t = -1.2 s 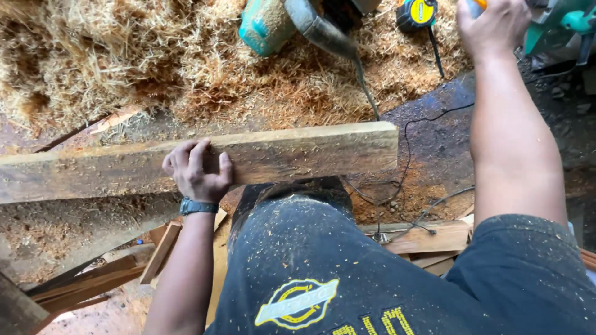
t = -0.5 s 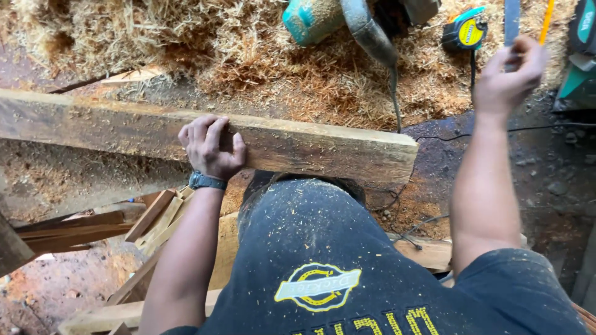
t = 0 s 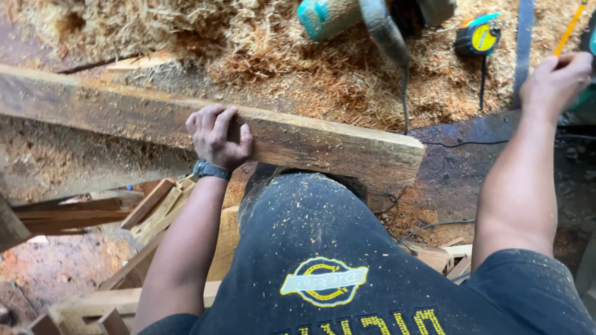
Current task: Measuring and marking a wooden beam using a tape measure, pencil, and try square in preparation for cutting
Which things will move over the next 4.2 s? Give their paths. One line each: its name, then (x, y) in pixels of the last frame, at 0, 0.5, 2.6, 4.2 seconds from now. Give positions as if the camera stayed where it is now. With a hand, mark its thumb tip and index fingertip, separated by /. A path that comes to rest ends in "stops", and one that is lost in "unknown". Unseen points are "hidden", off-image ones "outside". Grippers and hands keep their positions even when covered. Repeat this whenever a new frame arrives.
long wooden beam: (191, 124) (182, 130) (251, 122) hidden
teal circular saw: (372, 20) (372, 20) (423, 268) (265, 265)
left hand: (244, 127)/(237, 110) (246, 131)/(237, 116) (246, 152)/(246, 99) unknown
right hand: (554, 59)/(559, 60) (405, 77)/(413, 44) (426, 329)/(425, 314) (260, 291)/(269, 281)

